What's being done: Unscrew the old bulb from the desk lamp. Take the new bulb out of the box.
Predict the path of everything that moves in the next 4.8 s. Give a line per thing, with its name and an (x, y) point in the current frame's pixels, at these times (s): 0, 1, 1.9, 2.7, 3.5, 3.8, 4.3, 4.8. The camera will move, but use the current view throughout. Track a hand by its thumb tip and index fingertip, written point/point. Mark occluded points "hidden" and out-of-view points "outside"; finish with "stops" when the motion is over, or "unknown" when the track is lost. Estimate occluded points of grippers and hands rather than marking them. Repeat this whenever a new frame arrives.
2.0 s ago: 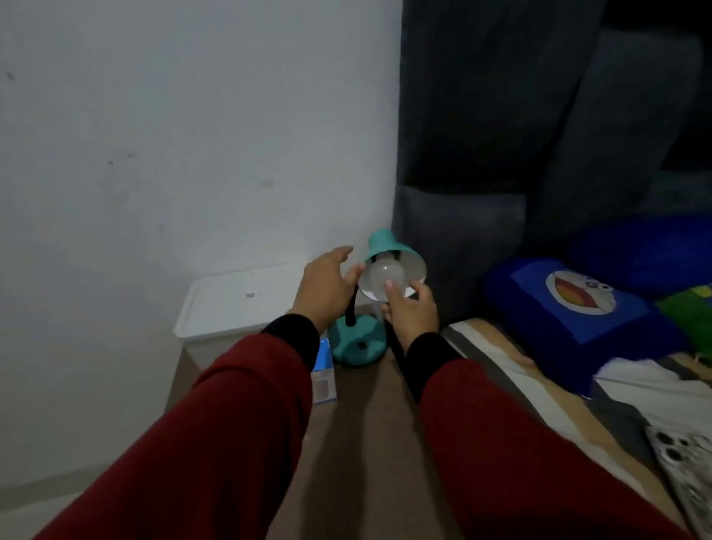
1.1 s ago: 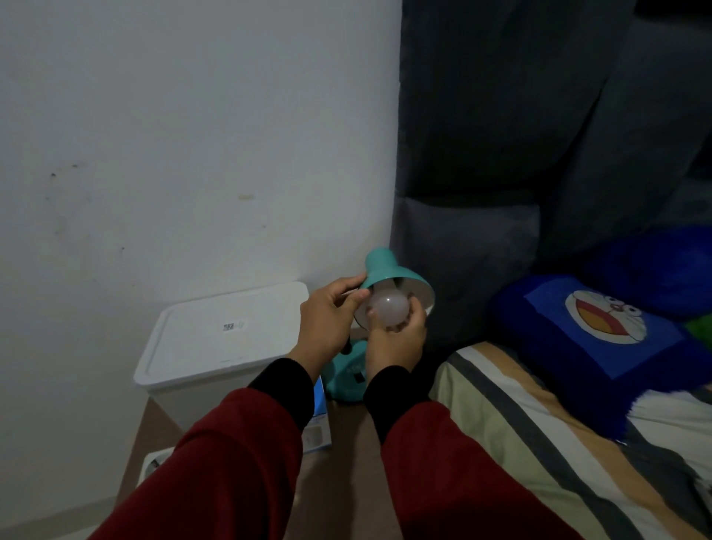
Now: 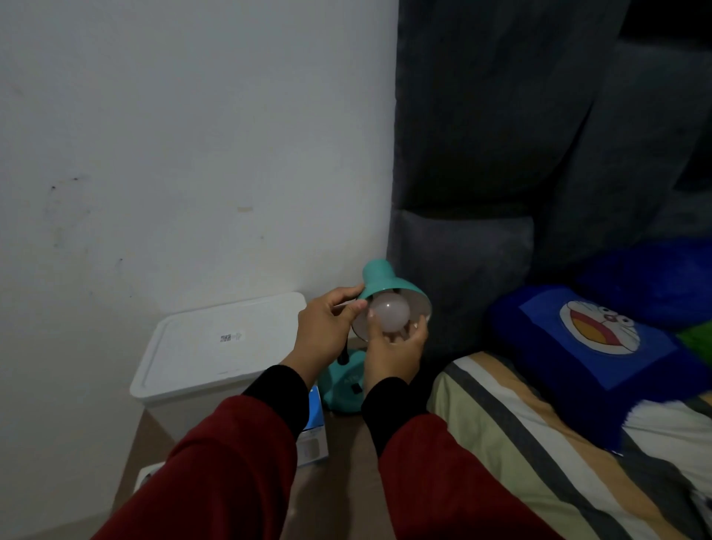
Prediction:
white LED light bulb: (388, 311) (385, 315) (391, 314) (390, 319) (405, 340) (398, 403) (360, 470) (340, 479)
left hand: (361, 297)/(361, 281) (361, 298)/(363, 282) (363, 298)/(364, 283) (363, 298)/(365, 283) (363, 324)/(349, 300) (327, 395)/(319, 370) (296, 433)/(286, 409) (289, 429)/(284, 411)
right hand: (368, 316)/(413, 309) (359, 306)/(388, 310) (378, 307)/(415, 304) (367, 321)/(404, 303) (382, 343)/(411, 317) (387, 414)/(396, 373) (367, 496)/(356, 435) (348, 506)/(338, 441)

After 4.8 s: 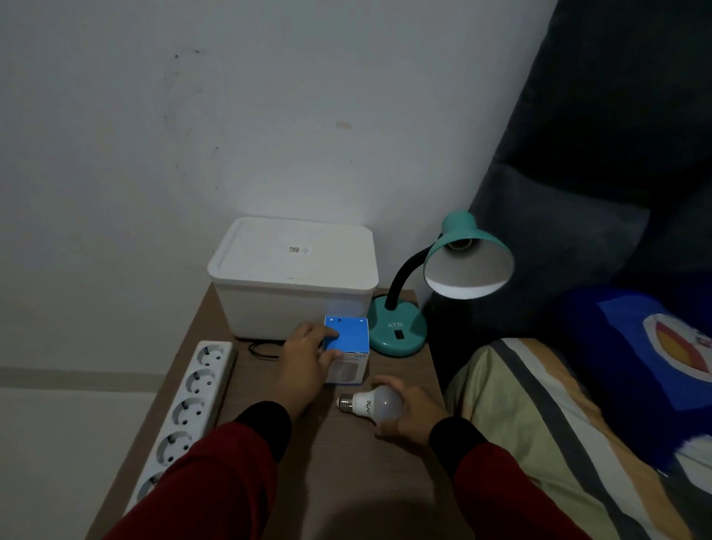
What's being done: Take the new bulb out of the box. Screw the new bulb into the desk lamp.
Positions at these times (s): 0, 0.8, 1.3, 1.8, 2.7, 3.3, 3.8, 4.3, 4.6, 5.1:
white LED light bulb: (375, 404) (373, 390) stops
white LED light bulb: hidden hidden hidden (345, 337) (359, 326) (398, 315) (387, 314) (450, 311) (478, 293) (463, 267)
left hand: (337, 347)/(334, 331) (335, 343)/(326, 314) (335, 345)/(329, 306) (340, 347)/(336, 290) (340, 343)/(335, 286) (331, 335)/(336, 321) (332, 342)/(335, 330) (363, 278)/(366, 266) (452, 240)/(458, 216) (443, 237)/(452, 225)
right hand: (374, 430)/(374, 374) (365, 359)/(375, 322) (373, 351)/(378, 320) (351, 339)/(355, 317) (354, 332)/(369, 296) (413, 306)/(415, 284) (391, 312)/(398, 289) (429, 307)/(471, 291) (460, 275)/(494, 280) (443, 258)/(482, 263)

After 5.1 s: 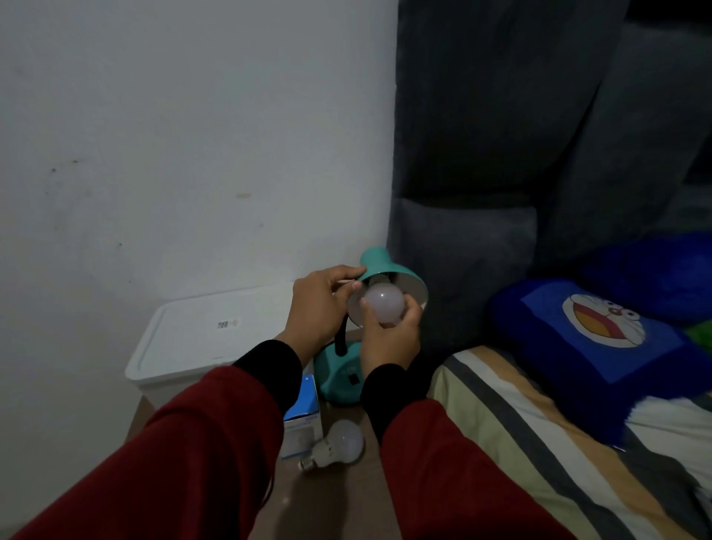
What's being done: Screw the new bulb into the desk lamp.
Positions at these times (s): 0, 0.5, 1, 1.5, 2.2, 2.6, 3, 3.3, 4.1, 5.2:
right hand: (362, 298)/(402, 292) (358, 308)/(391, 298) (372, 304)/(404, 294) (383, 296)/(402, 302) (369, 298)/(405, 301) (367, 303)/(414, 294) (371, 298)/(399, 300) (378, 299)/(397, 305) (365, 299)/(409, 294) (372, 295)/(414, 286)

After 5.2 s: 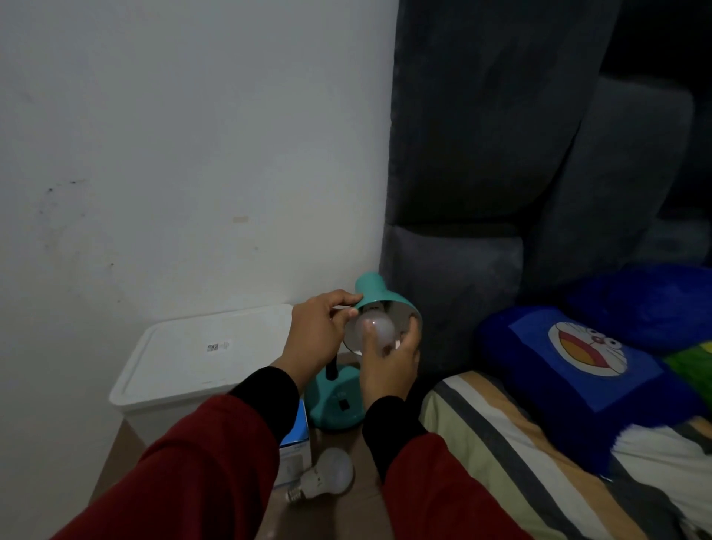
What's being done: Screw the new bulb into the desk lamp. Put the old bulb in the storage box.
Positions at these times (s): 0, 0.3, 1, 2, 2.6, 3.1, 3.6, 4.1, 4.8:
white storage box lid: (209, 352) (209, 352) (209, 352) (209, 352) (209, 352) (209, 350) (206, 340) (188, 349) outside
left hand: (350, 306)/(359, 292) (350, 306)/(359, 293) (351, 306)/(360, 293) (326, 340)/(311, 318) (154, 411)/(147, 375) (180, 398)/(141, 354) (172, 378)/(141, 353) (143, 408)/(89, 360) outside
right hand: (365, 322)/(406, 313) (364, 322)/(405, 312) (369, 315)/(401, 311) (375, 375)/(393, 371) (273, 423)/(274, 364) (255, 388)/(263, 349) (249, 366)/(265, 333) (236, 396)/(269, 352) outside

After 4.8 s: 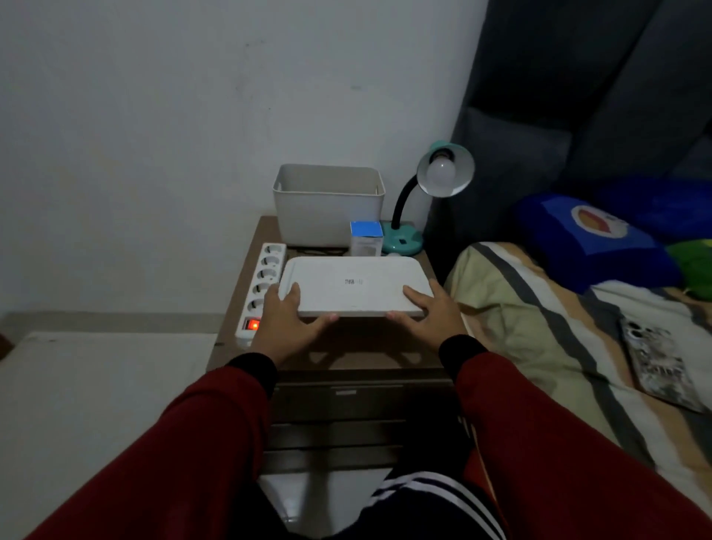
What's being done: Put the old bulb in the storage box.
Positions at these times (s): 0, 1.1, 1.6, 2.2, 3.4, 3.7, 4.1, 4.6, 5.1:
white LED light bulb: (387, 267) (387, 267) (387, 267) (389, 264) (343, 180) (340, 195) (341, 191) stops
white storage box lid: (354, 284) (355, 322) stops
left hand: (334, 312)/(292, 282) (323, 305)/(305, 298) (316, 262)/(307, 260) (319, 259)/(306, 259) (308, 183)/(302, 185) (308, 200)/(297, 196) (309, 182)/(302, 182) (302, 148)/(292, 150) (324, 261)/(303, 251)
right hand: (388, 314)/(405, 289) (394, 315)/(398, 301) (392, 277)/(394, 247) (388, 274)/(389, 252) (341, 185)/(347, 173) (336, 200)/(342, 187) (349, 193)/(358, 187) (371, 161)/(386, 161) (386, 282)/(398, 260)

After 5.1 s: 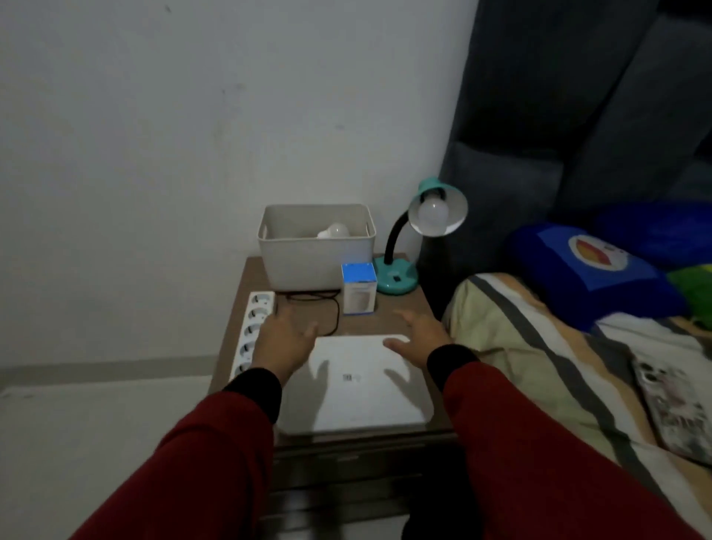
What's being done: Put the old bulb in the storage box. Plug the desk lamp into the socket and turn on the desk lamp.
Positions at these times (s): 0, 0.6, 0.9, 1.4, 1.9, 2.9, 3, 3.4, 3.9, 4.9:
white storage box lid: (353, 382) (350, 380) (346, 351) (320, 240) (315, 216) stops
left hand: (316, 322)/(293, 310) (323, 402)/(292, 374) (320, 376)/(286, 352) (290, 265)/(267, 247) (286, 230)/(269, 215) (281, 227)/(269, 234) (277, 227)/(266, 232) (261, 220)/(251, 221) (207, 254)/(192, 256) (237, 366)/(233, 349)
right hand: (385, 341)/(395, 313) (383, 406)/(402, 375) (386, 374)/(405, 344) (360, 260)/(375, 237) (346, 229)/(363, 215) (352, 228)/(364, 230) (353, 228)/(365, 228) (345, 220)/(365, 218) (299, 267)/(316, 255) (268, 357)/(289, 333)

